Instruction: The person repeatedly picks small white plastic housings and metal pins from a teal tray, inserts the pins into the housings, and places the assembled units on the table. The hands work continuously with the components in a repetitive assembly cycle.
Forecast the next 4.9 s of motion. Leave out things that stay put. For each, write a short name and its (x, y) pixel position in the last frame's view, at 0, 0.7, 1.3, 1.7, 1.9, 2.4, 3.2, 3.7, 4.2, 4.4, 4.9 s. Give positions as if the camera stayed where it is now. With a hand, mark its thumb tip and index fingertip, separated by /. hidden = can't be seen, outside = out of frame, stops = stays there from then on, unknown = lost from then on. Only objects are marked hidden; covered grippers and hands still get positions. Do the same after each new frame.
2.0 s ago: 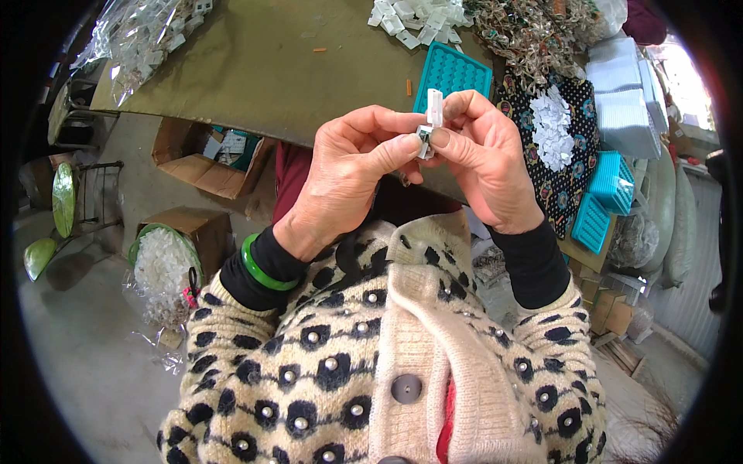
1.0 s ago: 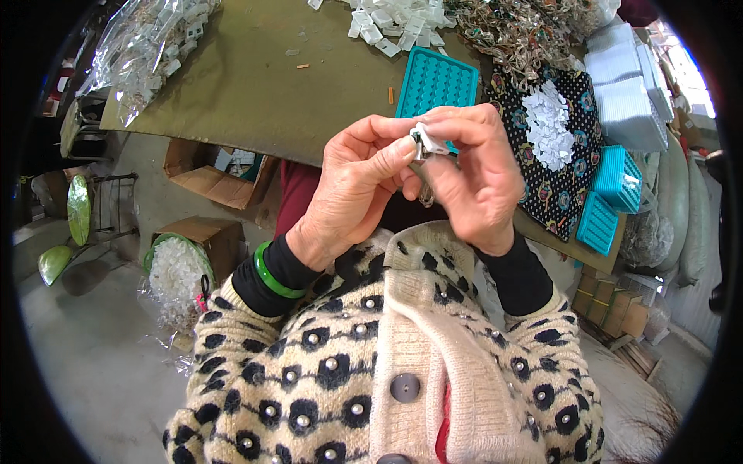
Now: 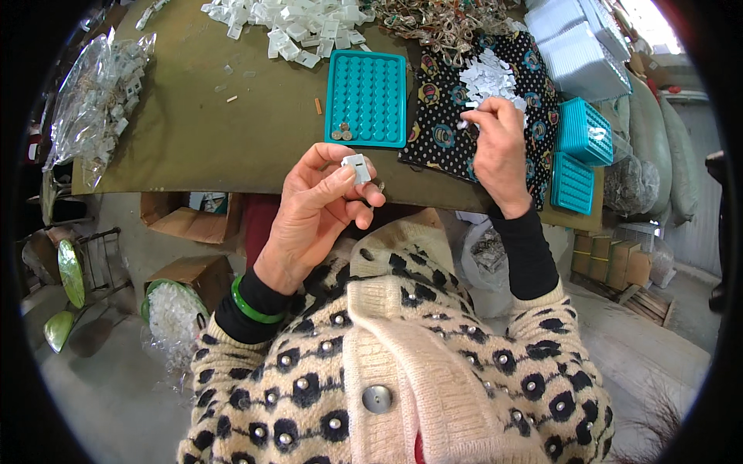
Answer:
white hinged plastic housing: (358, 169) (353, 166) (346, 170) (352, 164) (364, 167) (362, 166) (345, 169) (324, 157) (339, 168) (338, 169) (333, 161)
small white plastic tab: (462, 124) hidden hidden (422, 150) (376, 158) (372, 161) hidden hidden hidden hidden hidden
left hand: (342, 164)/(347, 153) (334, 162)/(348, 144) (329, 164)/(344, 149) (335, 160)/(347, 144) (345, 161)/(359, 142) (339, 157)/(356, 144) (326, 162)/(339, 148) (314, 145)/(325, 135) (331, 158)/(340, 146) stops
right hand: (485, 125)/(473, 113) (449, 132)/(453, 130) (451, 127)/(453, 125) (426, 141)/(427, 140) (386, 155)/(392, 152) (377, 161)/(383, 157) (374, 142)/(379, 139) (406, 21)/(412, 15) outside outside outside

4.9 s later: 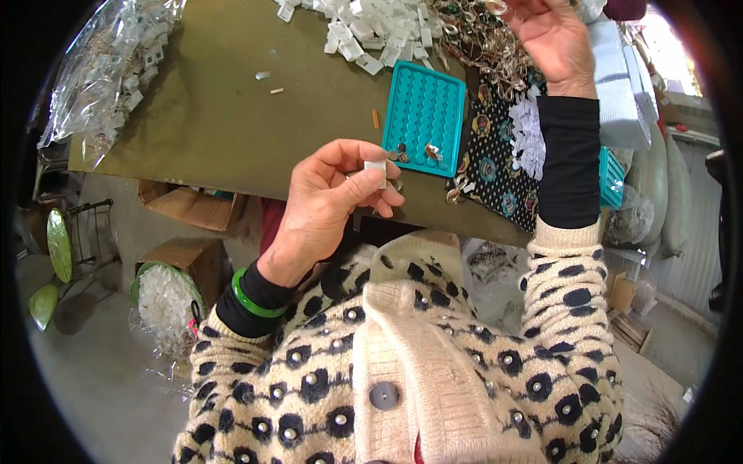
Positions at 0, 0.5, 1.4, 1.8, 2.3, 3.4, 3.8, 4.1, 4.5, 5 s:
white hinged plastic housing: (376, 173) (360, 166) hidden hidden hidden hidden hidden (317, 165) (311, 164) hidden
white hinged plastic housing: hidden hidden hidden hidden hidden (337, 88) (350, 124) (351, 138) (340, 139) (335, 138)
small LED module with cord: (488, 6) (501, 13) (384, 169) (374, 194) (392, 175) (388, 130) (378, 145) (364, 151) (367, 162) hidden
left hand: (376, 168)/(380, 157) (365, 158)/(370, 156) (365, 166)/(368, 169) (350, 191)/(363, 200) (360, 131)/(361, 137) (333, 107)/(340, 80) (341, 153)/(344, 114) (353, 170)/(343, 140) (345, 159)/(333, 147) (342, 158)/(335, 144)
right hand: outside (516, 8)/(508, 19) (395, 177)/(397, 168) (396, 198)/(395, 194) (405, 180)/(409, 169) (404, 136)/(400, 134) (394, 150)/(392, 147) (379, 158)/(376, 158) (377, 169)/(377, 165) (371, 159)/(377, 158)

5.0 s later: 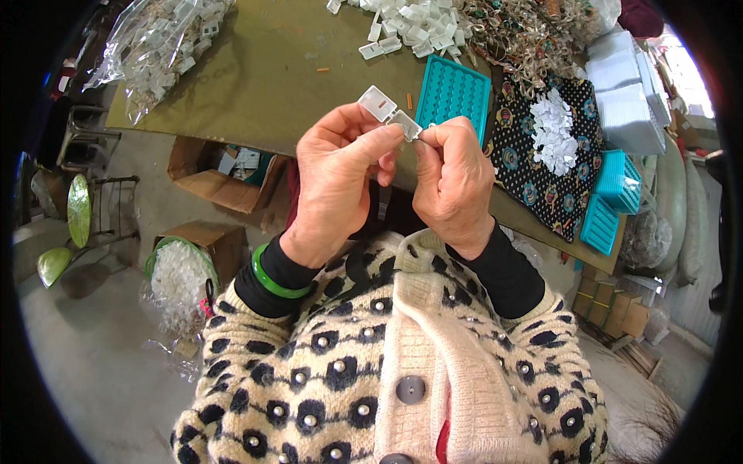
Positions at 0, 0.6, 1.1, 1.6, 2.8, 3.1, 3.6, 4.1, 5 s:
white hinged plastic housing: (390, 115) (377, 143) (386, 145) (393, 144) (418, 131) (424, 136) (400, 142) (392, 128) (423, 127)
small LED module with cord: hidden hidden hidden (388, 153) (412, 145) (421, 147) (398, 152) (405, 149) (418, 143)
small button cell battery: (434, 127) (434, 127) (434, 127) (440, 123) (418, 142) hidden hidden hidden hidden
left hand: (395, 133)/(388, 121) (373, 158)/(374, 135) (376, 158)/(382, 145) (392, 162)/(392, 148) (416, 158)/(413, 134) (424, 160)/(420, 138) (398, 159)/(394, 147) (391, 137)/(395, 131) (406, 142)/(414, 127)
right hand: (420, 139)/(427, 138) (411, 185)/(416, 180) (477, 125)/(479, 113) (447, 123)/(451, 124) (428, 148)/(428, 138) (440, 154)/(438, 140) (435, 135)/(436, 124) (432, 132)/(432, 127) (431, 145)/(436, 137)

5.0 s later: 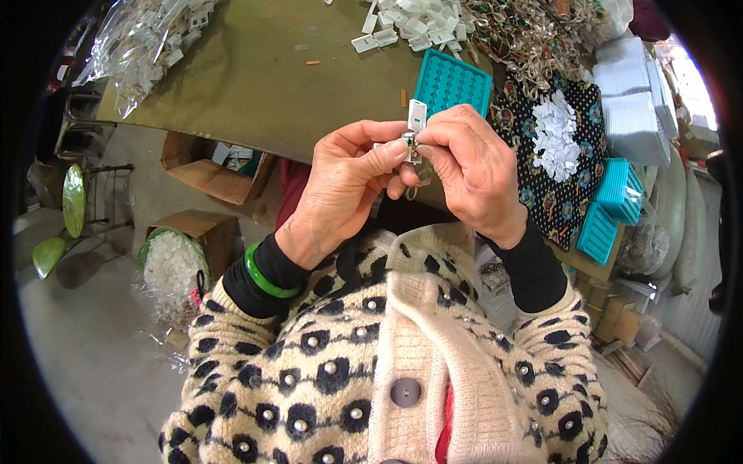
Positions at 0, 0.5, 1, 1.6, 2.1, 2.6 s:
white hinged plastic housing: (416, 128) (436, 140) (421, 146) (404, 158) (408, 179) (428, 168)
small LED module with cord: (410, 144) (429, 155) (415, 160) (398, 159) hidden hidden
left hand: (397, 143)/(407, 127) (416, 159)/(424, 142) (396, 154)/(408, 142) (388, 156)/(396, 144) (397, 157)/(403, 159) (413, 161)/(418, 151)
right hand: (424, 147)/(429, 139) (442, 149)/(431, 133) (435, 130)/(428, 104) (403, 177)/(404, 153) (399, 185)/(415, 149) (499, 182)/(505, 172)

